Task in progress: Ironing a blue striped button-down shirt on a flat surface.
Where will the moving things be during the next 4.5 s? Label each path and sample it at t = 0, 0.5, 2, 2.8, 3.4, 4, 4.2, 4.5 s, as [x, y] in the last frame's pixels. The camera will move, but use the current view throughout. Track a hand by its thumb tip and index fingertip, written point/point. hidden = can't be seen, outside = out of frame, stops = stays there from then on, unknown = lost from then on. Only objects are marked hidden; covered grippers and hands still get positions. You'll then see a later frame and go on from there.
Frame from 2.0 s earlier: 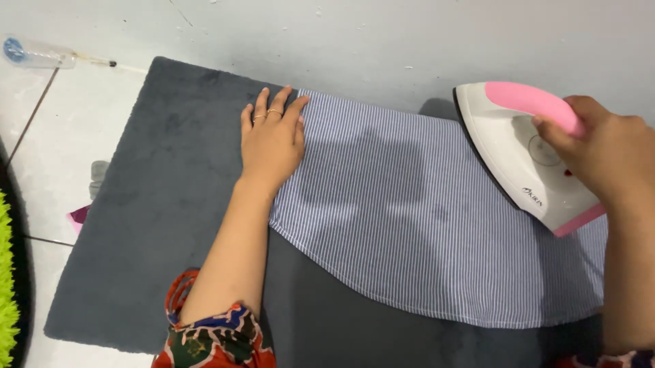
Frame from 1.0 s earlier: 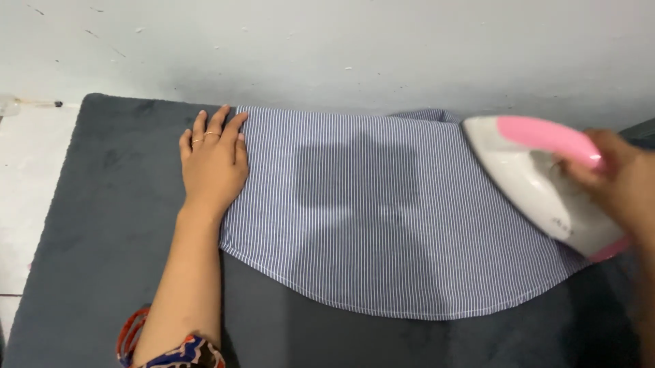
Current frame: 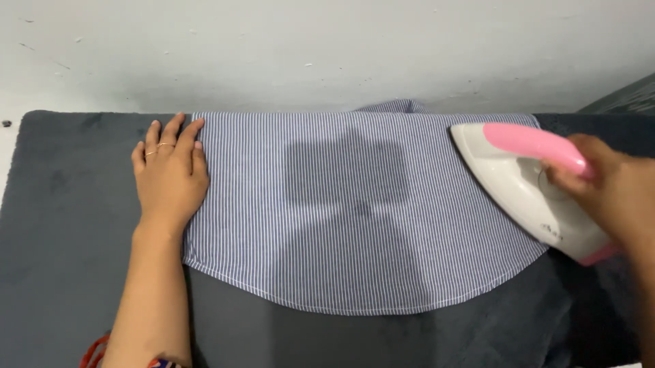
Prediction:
white and pink clothes iron: [532, 184] [559, 150] [564, 185] [526, 199] [491, 136] [441, 192] [431, 150] [393, 138]
right hand: [547, 167]/[570, 145] [571, 124]/[593, 117] [579, 165]/[593, 153] [548, 189]/[564, 169] [493, 107]/[536, 113] [453, 181]/[486, 165] [430, 130]/[466, 121] [382, 103]/[415, 111]

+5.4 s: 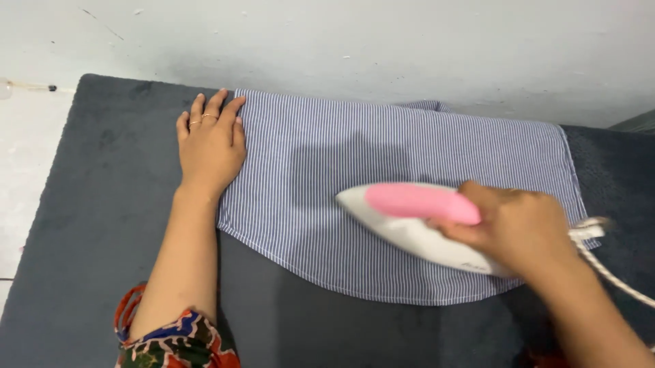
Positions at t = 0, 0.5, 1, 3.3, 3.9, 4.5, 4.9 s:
white and pink clothes iron: [422, 223] [532, 183] [474, 247] hidden hidden [580, 188] [543, 175]
right hand: [435, 228]/[463, 208] [540, 160]/[576, 174] [485, 237]/[524, 233] unknown

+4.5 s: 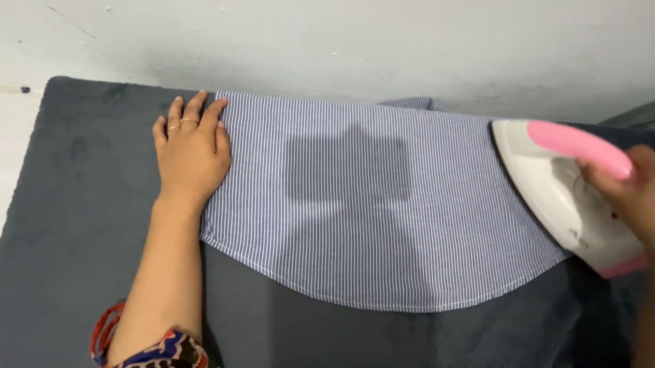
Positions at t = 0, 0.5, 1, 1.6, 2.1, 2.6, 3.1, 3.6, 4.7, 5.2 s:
white and pink clothes iron: [571, 189] [534, 178] [499, 194] [475, 170] [440, 268] [375, 200] [410, 122] [334, 189] [276, 117] [260, 231]
left hand: [219, 127]/[220, 103] [217, 128]/[219, 103] [220, 126]/[220, 100] [216, 126]/[217, 100] [218, 126]/[218, 102] [217, 126]/[216, 102] [215, 128]/[214, 103] [211, 127]/[212, 103] [188, 120]/[182, 90] [215, 154]/[220, 139]
right hand: [580, 168]/[602, 186] [548, 150]/[581, 168] [512, 185]/[541, 173] [480, 144]/[518, 147] [460, 276]/[488, 258] [386, 200]/[408, 168] [399, 86]/[439, 91] [328, 166]/[368, 157] [261, 96]/[298, 77] [264, 231]/[297, 205]

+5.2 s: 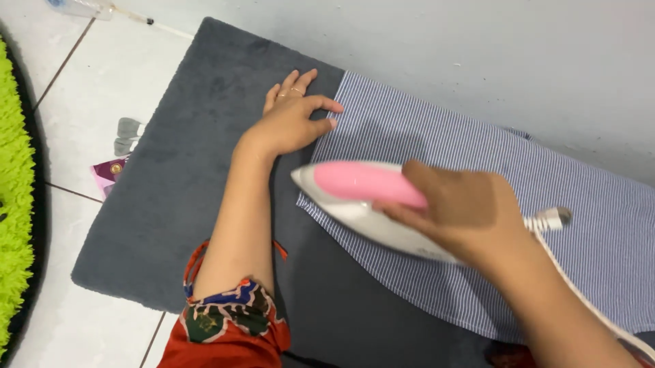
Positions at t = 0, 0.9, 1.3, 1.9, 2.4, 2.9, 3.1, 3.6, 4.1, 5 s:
white and pink clothes iron: [377, 204] [387, 250] [448, 276] [589, 299] [571, 311] outside outside outside outside outside
left hand: [331, 123]/[338, 111] [330, 121]/[331, 95] [332, 129]/[334, 96] [330, 125]/[332, 95] [376, 147]/[370, 91] [433, 194]/[432, 152] [433, 195]/[433, 153] [431, 191]/[431, 152] stops
right hand: [383, 205]/[417, 192] [388, 260]/[425, 244] [454, 279]/[495, 272] [615, 287]/[633, 307] [598, 305]/[634, 313] outside outside outside outside outside

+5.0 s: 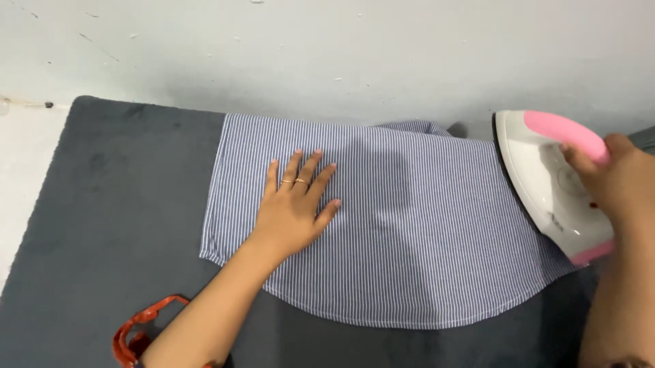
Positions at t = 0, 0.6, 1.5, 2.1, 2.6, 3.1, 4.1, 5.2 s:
white and pink clothes iron: [556, 179] [540, 206] [503, 179] [480, 225] [454, 151] [451, 226] [415, 141] [313, 145]
left hand: [338, 203]/[331, 166] [336, 203]/[328, 165] [333, 202]/[326, 165] [329, 201]/[322, 163] [326, 200]/[320, 163] [317, 194]/[305, 155] [267, 153]/[256, 127] [222, 151]/[213, 121]
right hand: [565, 149]/[596, 164] [546, 175]/[582, 193] [508, 153]/[545, 164] [490, 204]/[526, 209] [454, 121]/[492, 129] [460, 210]/[497, 208] [407, 110]/[448, 109] [301, 113]/[342, 110]

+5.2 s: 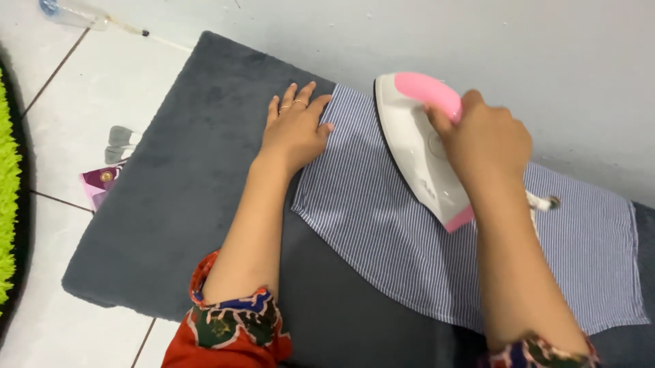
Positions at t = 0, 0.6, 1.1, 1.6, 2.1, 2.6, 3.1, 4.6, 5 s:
white and pink clothes iron: [426, 145] [371, 180] [390, 126] [357, 225] [335, 195] [357, 243] [366, 131] [465, 251] [449, 297]
left hand: [328, 127]/[327, 97] [299, 91]/[308, 68] [301, 93]/[308, 71] [302, 94]/[306, 77] [288, 89]/[297, 74] [285, 92]/[291, 76] [294, 84]/[290, 53] [357, 136]/[365, 116] [359, 138]/[366, 117]
right hand: [429, 112]/[466, 120] [370, 164]/[409, 158] [388, 101]/[424, 98] [355, 225]/[392, 217] [330, 190]/[371, 186] [363, 246]/[400, 235] [362, 110]/[406, 104] [469, 256]/[496, 238] [456, 319]/[482, 294]

